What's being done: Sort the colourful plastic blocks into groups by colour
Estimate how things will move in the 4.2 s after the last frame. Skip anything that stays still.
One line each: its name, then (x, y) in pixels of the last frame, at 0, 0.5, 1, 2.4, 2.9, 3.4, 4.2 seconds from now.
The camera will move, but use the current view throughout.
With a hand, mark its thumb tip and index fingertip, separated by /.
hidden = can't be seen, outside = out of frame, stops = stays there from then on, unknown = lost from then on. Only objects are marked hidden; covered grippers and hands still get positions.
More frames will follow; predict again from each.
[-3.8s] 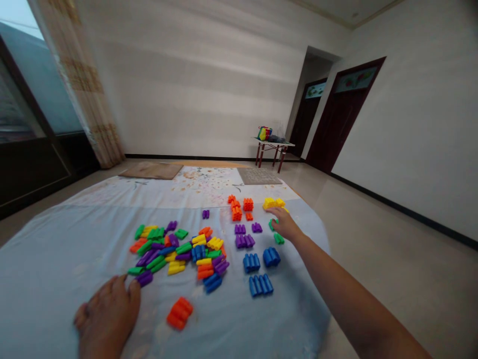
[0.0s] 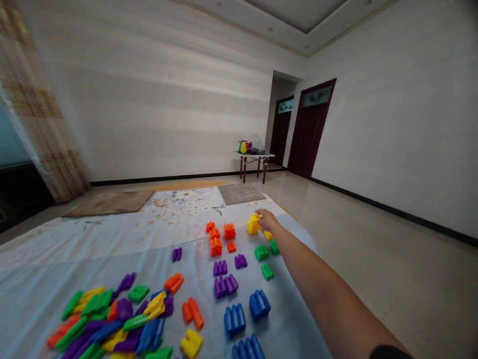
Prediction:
yellow plastic block: (155, 305) (155, 305) (155, 305) (272, 231) stops
right hand: (261, 223)/(255, 213) (260, 224)/(254, 214) (219, 267)/(211, 261) (277, 235)/(277, 226) (273, 237)/(275, 227) (221, 273)/(217, 267) outside

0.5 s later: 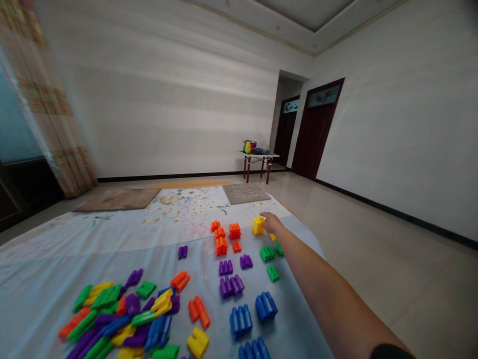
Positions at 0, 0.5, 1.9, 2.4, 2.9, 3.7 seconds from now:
yellow plastic block: (162, 302) (162, 302) (277, 232) stops
right hand: (265, 225)/(259, 215) (225, 267)/(216, 260) (283, 236)/(282, 227) (278, 238)/(280, 228) (227, 273)/(223, 266) outside

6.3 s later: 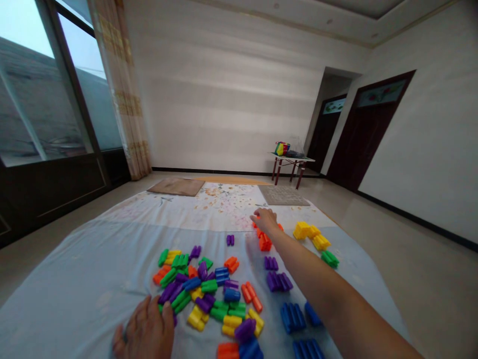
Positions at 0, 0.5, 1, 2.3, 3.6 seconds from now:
purple plastic block: (246, 329) (245, 330) (235, 327) (291, 255) (293, 259)
orange plastic block: (228, 351) (228, 351) (228, 351) (228, 351) outside
left hand: (162, 321)/(162, 305) (167, 308)/(160, 298) stops
right hand: (251, 218)/(253, 217) (247, 341)/(240, 312) (232, 309)/(229, 291) (297, 261)/(288, 255) outside/(211, 358)

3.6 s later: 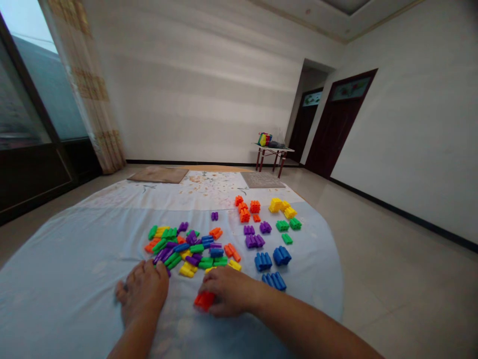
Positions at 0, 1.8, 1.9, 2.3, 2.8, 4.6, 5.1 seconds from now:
orange plastic block: (205, 300) (238, 198) stops
blue plastic block: (216, 252) (216, 252) (216, 252) (216, 252) (212, 255) (283, 243) (283, 248)
right hand: (204, 314)/(198, 294) (236, 198)/(238, 194) (238, 197)/(238, 193) (218, 227)/(214, 222) (220, 260)/(212, 254) (291, 252)/(277, 236) (288, 263)/(275, 236)

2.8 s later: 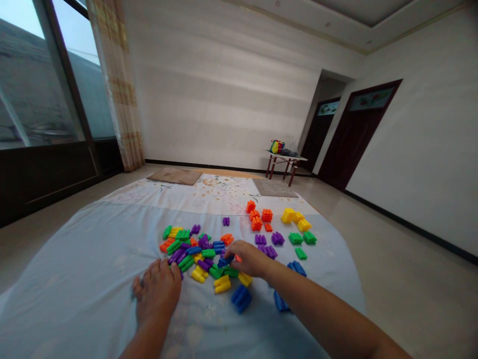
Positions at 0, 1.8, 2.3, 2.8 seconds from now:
blue plastic block: (224, 261) (298, 257) (298, 262) (294, 266)
right hand: (232, 267)/(224, 260) (307, 268)/(292, 249) (303, 279)/(289, 249) (299, 282)/(283, 257)

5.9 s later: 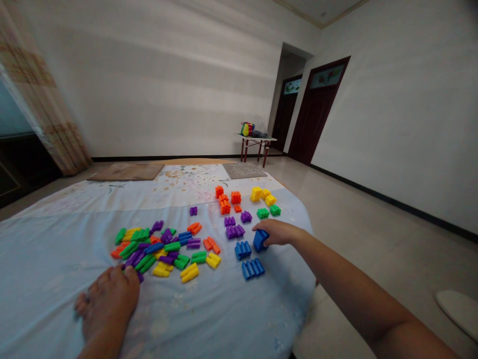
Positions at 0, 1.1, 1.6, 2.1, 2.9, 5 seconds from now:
left hand: (128, 270)/(123, 272) (126, 277)/(126, 271) (123, 277)/(135, 269) (110, 285)/(123, 270) (108, 288)/(121, 271) unknown
right hand: (266, 247)/(252, 231) (171, 278)/(175, 268) (141, 268)/(143, 254) (178, 259)/(173, 258) (180, 264)/(178, 256) (262, 215)/(262, 206)

